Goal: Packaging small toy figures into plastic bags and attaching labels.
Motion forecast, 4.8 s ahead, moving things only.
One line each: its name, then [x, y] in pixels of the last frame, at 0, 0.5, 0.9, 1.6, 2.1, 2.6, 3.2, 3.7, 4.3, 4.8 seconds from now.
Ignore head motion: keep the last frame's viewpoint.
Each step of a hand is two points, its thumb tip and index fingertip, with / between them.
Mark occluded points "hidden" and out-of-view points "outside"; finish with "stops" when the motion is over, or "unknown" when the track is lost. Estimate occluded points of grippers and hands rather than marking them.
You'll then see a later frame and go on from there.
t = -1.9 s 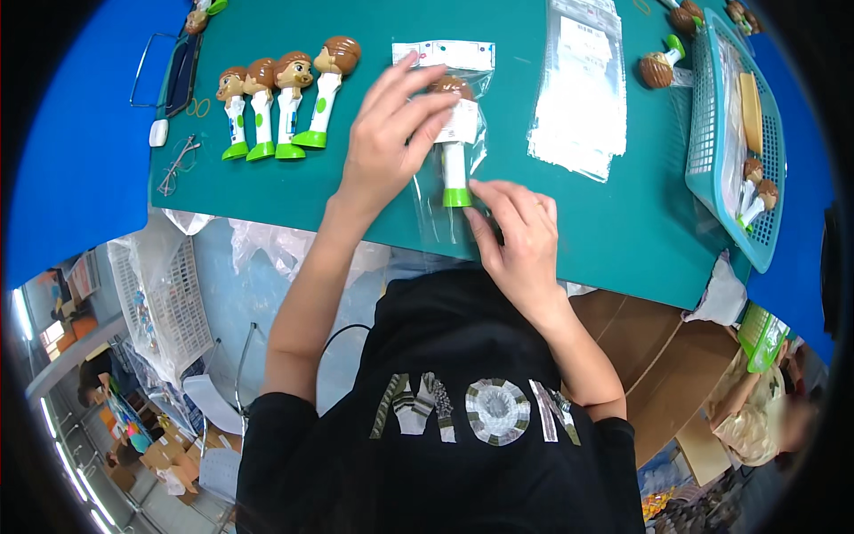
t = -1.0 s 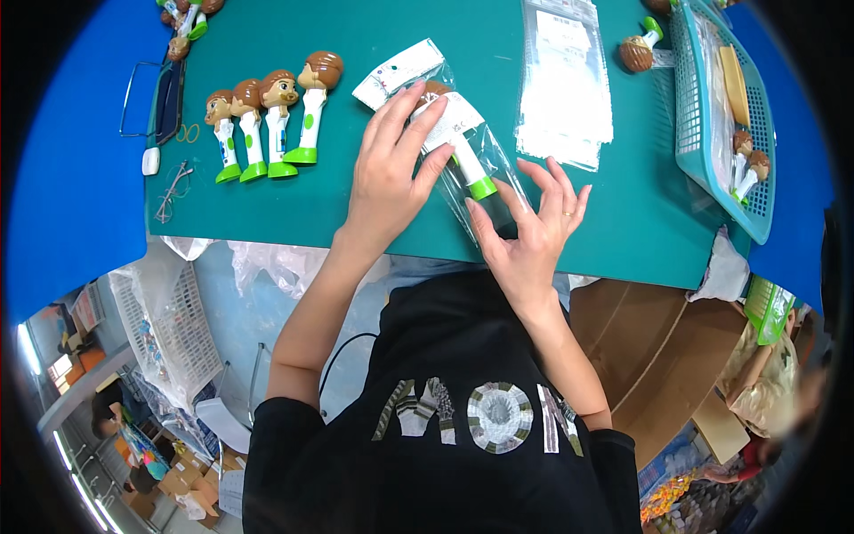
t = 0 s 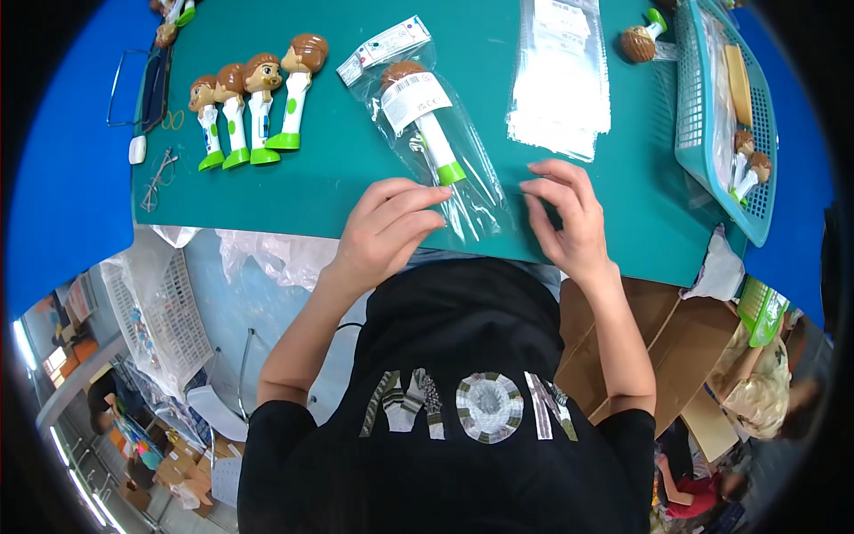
toy figure in clear labeled bag: [426, 123] [413, 128] [402, 139] [402, 130] [408, 148] [418, 174] [423, 183] [424, 188] [419, 199] [413, 197]
left hand: [430, 224]/[433, 222] [397, 223]/[388, 222] [379, 228]/[378, 222] [377, 232]/[359, 231] [379, 264]/[363, 257] [397, 279]/[388, 270] [383, 257]/[382, 266] [382, 254]/[382, 268] [368, 247]/[374, 245] [398, 257]/[405, 254]
right hand: [532, 203]/[528, 193] [470, 216]/[454, 213] [464, 229]/[449, 228] [473, 221]/[485, 213] [478, 239]/[490, 227] [483, 265]/[484, 258] [481, 247]/[479, 256] [468, 239]/[476, 254] [517, 241]/[523, 224] [457, 259]/[471, 233]

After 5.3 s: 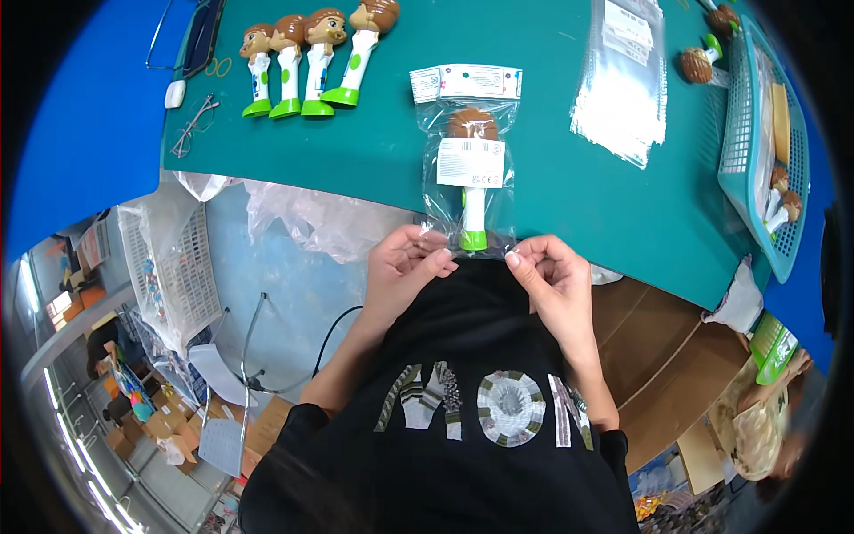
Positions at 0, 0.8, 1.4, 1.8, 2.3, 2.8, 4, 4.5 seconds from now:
toy figure in clear labeled bag: [472, 174] [470, 176] [485, 144] [489, 132] [487, 136] [483, 137] [482, 165] [477, 166]
left hand: [441, 254]/[438, 241] [488, 228]/[497, 215] [506, 174]/[505, 167] [512, 159]/[519, 148] [440, 228]/[453, 223] [446, 239]/[442, 231] [432, 228]/[430, 233] [429, 225]/[427, 235]
right hand: [511, 258]/[516, 256] [504, 250]/[508, 251] [509, 235]/[514, 219] [510, 259]/[507, 255] [533, 244]/[536, 233] [525, 243]/[532, 232] [536, 239]/[535, 248] [521, 235]/[529, 249]

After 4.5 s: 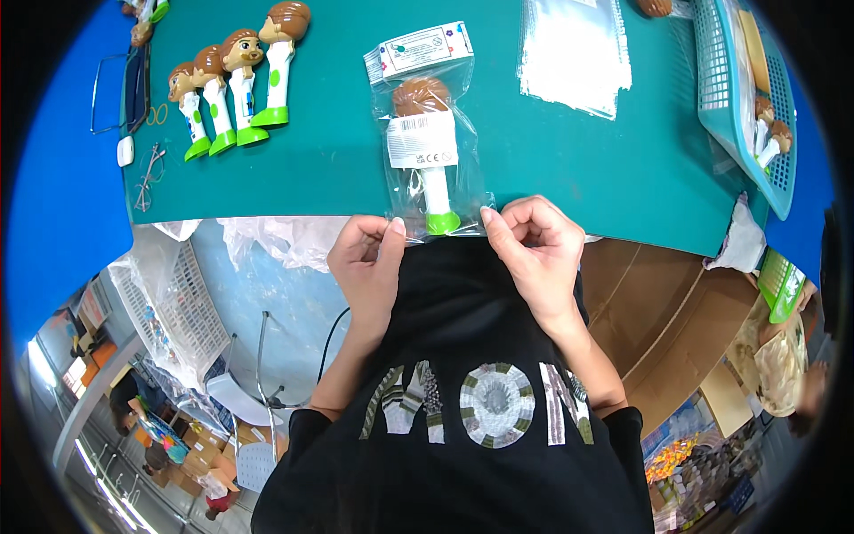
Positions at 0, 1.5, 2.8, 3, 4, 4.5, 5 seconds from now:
toy figure in clear labeled bag: [430, 152] [454, 144] [452, 137] [453, 135] [460, 145] [463, 149] [478, 144]
left hand: [392, 224]/[392, 235] [410, 241]/[402, 239] [411, 247]/[410, 230] [423, 251]/[420, 234] [407, 217]/[410, 232] [427, 213]/[418, 224] [465, 268]/[456, 217]
right hand: [490, 216]/[502, 230] [522, 237]/[529, 238] [519, 232]/[524, 229] [524, 228]/[528, 227] [520, 215]/[529, 232] [509, 213]/[522, 220] [503, 244]/[515, 188]

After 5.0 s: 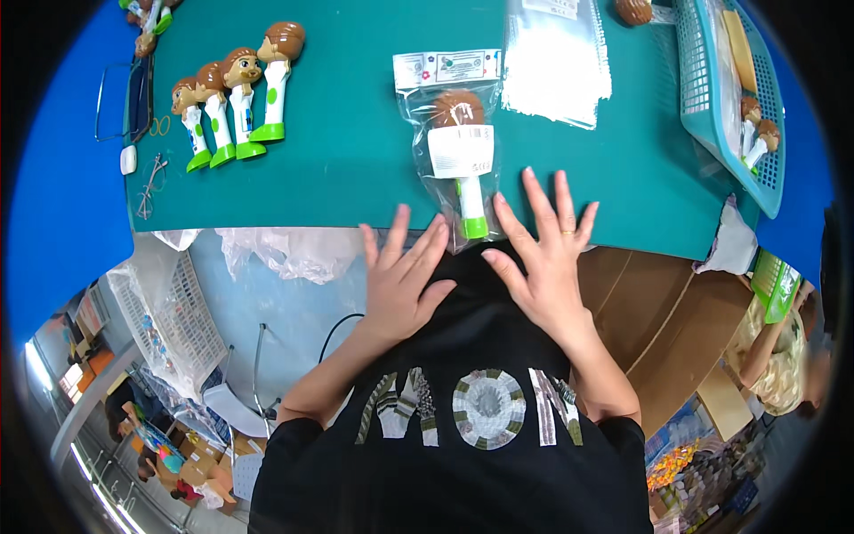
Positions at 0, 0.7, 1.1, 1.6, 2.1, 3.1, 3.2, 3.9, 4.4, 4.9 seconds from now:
toy figure in clear labeled bag: [463, 160] [701, 345] hidden hidden hidden hidden hidden hidden hidden hidden
brown-haired toy figure with green base: [276, 77] [276, 77] [271, 80] [348, 71] [601, 94] [647, 84] [647, 83] [650, 84] [682, 68] [609, 13]
left hand: [452, 280]/[443, 231] [364, 137]/[363, 127] [301, 93]/[277, 83] [362, 108]/[357, 96] [573, 114]/[561, 72] [548, 50]/[542, 32] [548, 47]/[546, 28] [547, 80]/[549, 61] [540, 79]/[554, 67] [535, 117]/[558, 110]
right hand: [488, 256]/[499, 202] [724, 365]/[722, 361] [732, 313]/[731, 309] [500, 174]/[490, 154] [590, 160]/[598, 130] [665, 135]/[642, 117] [667, 134]/[642, 117] [667, 135]/[642, 116] [696, 134]/[658, 99] [623, 62]/[597, 46]

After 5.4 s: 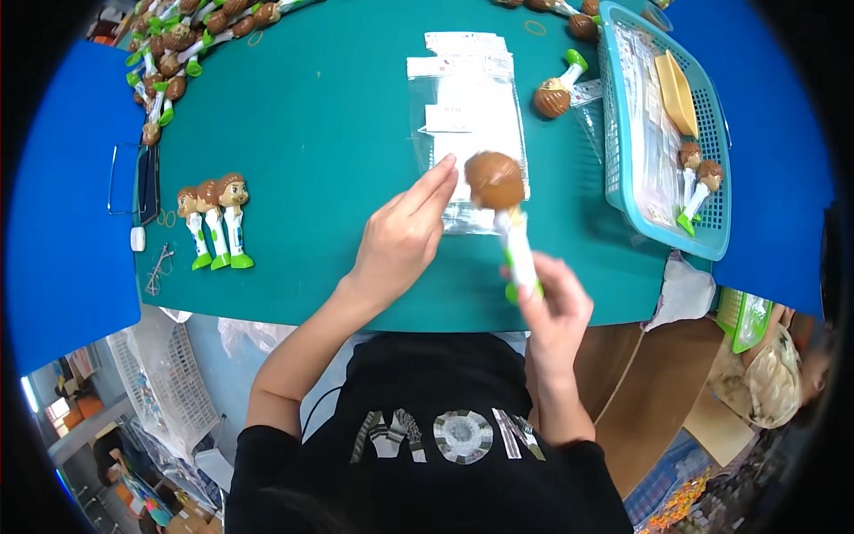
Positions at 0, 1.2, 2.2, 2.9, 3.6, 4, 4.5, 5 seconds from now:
brown-haired toy figure with green base: [508, 224] [365, 174] [354, 171] [355, 174] [341, 176] [353, 181] stops
clear plastic bag with label: [450, 147] [363, 172] [355, 173] [355, 176] [343, 176] [353, 182] stops
thin adhesive backing strip: hidden hidden hidden [373, 281] [412, 262] [542, 363] hidden hidden
left hand: [431, 212]/[455, 176] [390, 271]/[391, 235] [356, 279]/[347, 251] [353, 272]/[347, 243] [338, 259]/[313, 238] [315, 261]/[307, 249] [279, 249]/[280, 245] [312, 268]/[307, 259]
right hand: [520, 280]/[522, 250] [412, 231]/[402, 186] [392, 277]/[386, 261] [375, 285]/[379, 275] [442, 264]/[449, 264] [577, 347]/[581, 351] [549, 305]/[548, 302] [539, 373]/[536, 364]

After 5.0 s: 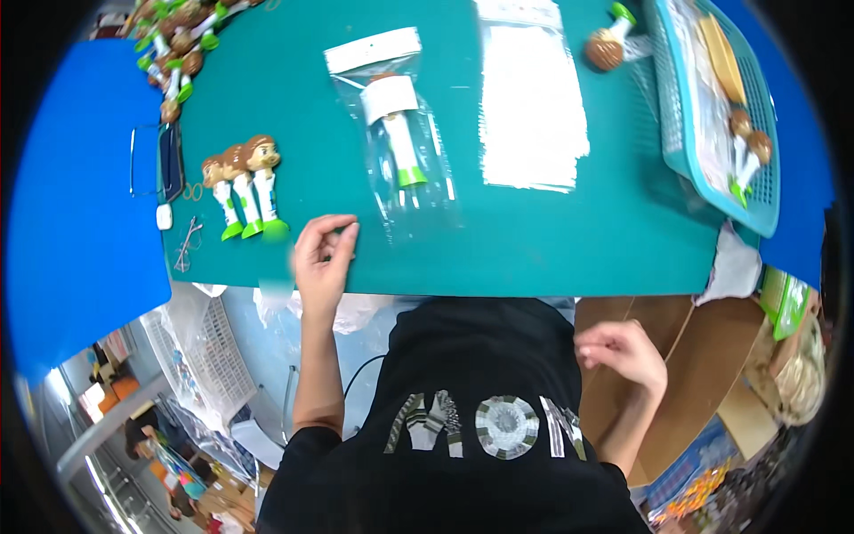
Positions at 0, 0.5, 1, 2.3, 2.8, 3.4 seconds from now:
brown-haired toy figure with green base: [398, 129] [391, 127] [355, 129] [386, 165] [388, 180] [409, 211]
clear plastic bag with label: [398, 131] [389, 128] [357, 131] [384, 164] [386, 173] [407, 202]
left hand: [350, 229]/[345, 220] [379, 227]/[390, 220] [365, 227]/[346, 224] [408, 276]/[395, 259] [387, 262]/[378, 261] [393, 275]/[387, 280]
right hand: [589, 343]/[586, 334] [473, 199]/[457, 198] [449, 207]/[450, 193] [479, 237]/[485, 230] [471, 252]/[475, 251] [470, 260]/[474, 268]

